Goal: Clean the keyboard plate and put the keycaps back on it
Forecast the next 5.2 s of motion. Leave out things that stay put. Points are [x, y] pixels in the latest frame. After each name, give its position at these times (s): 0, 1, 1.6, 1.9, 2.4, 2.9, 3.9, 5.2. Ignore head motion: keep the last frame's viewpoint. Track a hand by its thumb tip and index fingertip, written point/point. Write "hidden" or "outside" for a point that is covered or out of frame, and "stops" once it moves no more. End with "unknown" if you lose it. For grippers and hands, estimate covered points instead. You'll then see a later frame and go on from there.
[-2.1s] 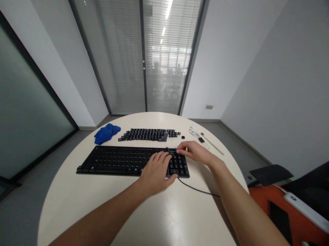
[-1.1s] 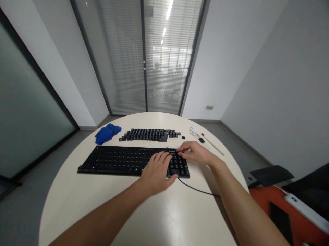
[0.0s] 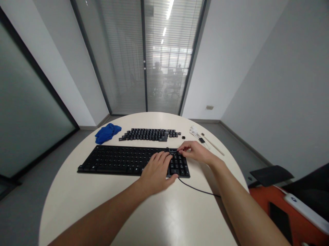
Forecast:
black keycap: [184, 137] [184, 137] [184, 137] [184, 137] [184, 137] [184, 137] [184, 142] [179, 146]
right hand: [180, 152]/[177, 152] [181, 152]/[176, 150] [181, 152]/[175, 150] [180, 153]/[175, 151] [180, 153]/[175, 150] [180, 152]/[175, 151] [184, 143]/[183, 142] [180, 146]/[177, 147]

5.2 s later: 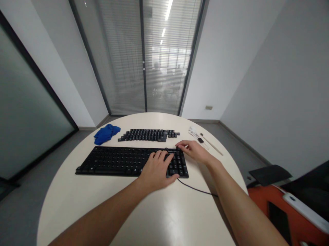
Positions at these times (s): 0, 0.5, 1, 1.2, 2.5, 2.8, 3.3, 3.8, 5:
right hand: [179, 146]/[175, 147] [179, 148]/[176, 149] [176, 149]/[173, 149] [175, 151]/[173, 151] [175, 151]/[172, 152] [175, 151]/[172, 152] [175, 152]/[173, 152] stops

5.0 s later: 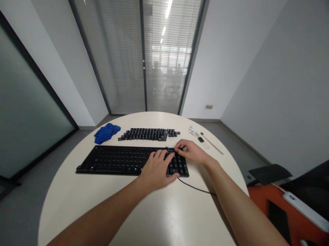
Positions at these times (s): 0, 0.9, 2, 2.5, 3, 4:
black keycap: [179, 133] [179, 133] [178, 133] [179, 136] [181, 139] [172, 146]
left hand: [178, 174]/[174, 155] [178, 173]/[174, 157] [178, 174]/[175, 155] [178, 173]/[174, 155] [177, 169]/[172, 151] [171, 163]/[169, 153]
right hand: [177, 151]/[175, 151] [175, 152]/[174, 149] [180, 140]/[181, 131] [180, 140]/[180, 134] [181, 141]/[178, 138] [175, 147]/[171, 147]

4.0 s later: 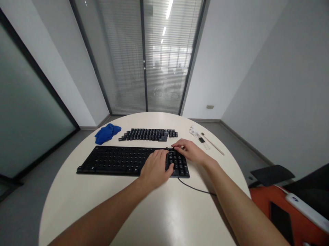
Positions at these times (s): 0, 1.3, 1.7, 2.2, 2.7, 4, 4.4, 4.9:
black keycap: [173, 146] [172, 146] [170, 150] [170, 151] stops
right hand: [175, 147]/[171, 147] [175, 149]/[171, 146] [172, 152]/[168, 150] [171, 153]/[170, 153] stops

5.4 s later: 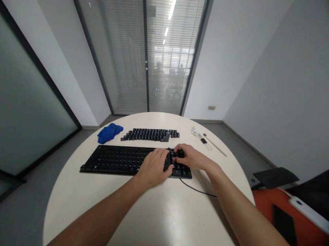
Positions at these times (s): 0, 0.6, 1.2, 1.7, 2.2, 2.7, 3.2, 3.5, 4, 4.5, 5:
black keyboard: [136, 161] [148, 161] [153, 161] stops
black keycap: [178, 136] [178, 136] [178, 136] [179, 137] [182, 144] [182, 154] [182, 156] stops
right hand: [176, 159]/[174, 153] [180, 157]/[179, 152] [183, 143]/[183, 138] [179, 138]/[179, 135] [182, 144]/[182, 143] [183, 156]/[180, 154] [183, 158]/[182, 155] [183, 157]/[181, 157] stops

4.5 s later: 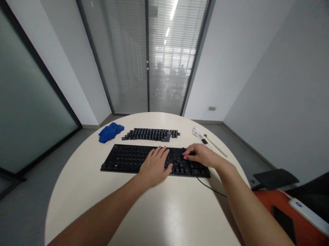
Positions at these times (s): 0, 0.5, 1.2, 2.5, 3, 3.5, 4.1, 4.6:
black keycap: [176, 137] [176, 137] [176, 137] [180, 141] [180, 152] [180, 153] [179, 155] [179, 155]
right hand: [185, 157]/[183, 157] [186, 157]/[184, 158] [184, 147]/[182, 147] [180, 142]/[180, 141] [180, 152]/[178, 151] [181, 154]/[179, 153] stops

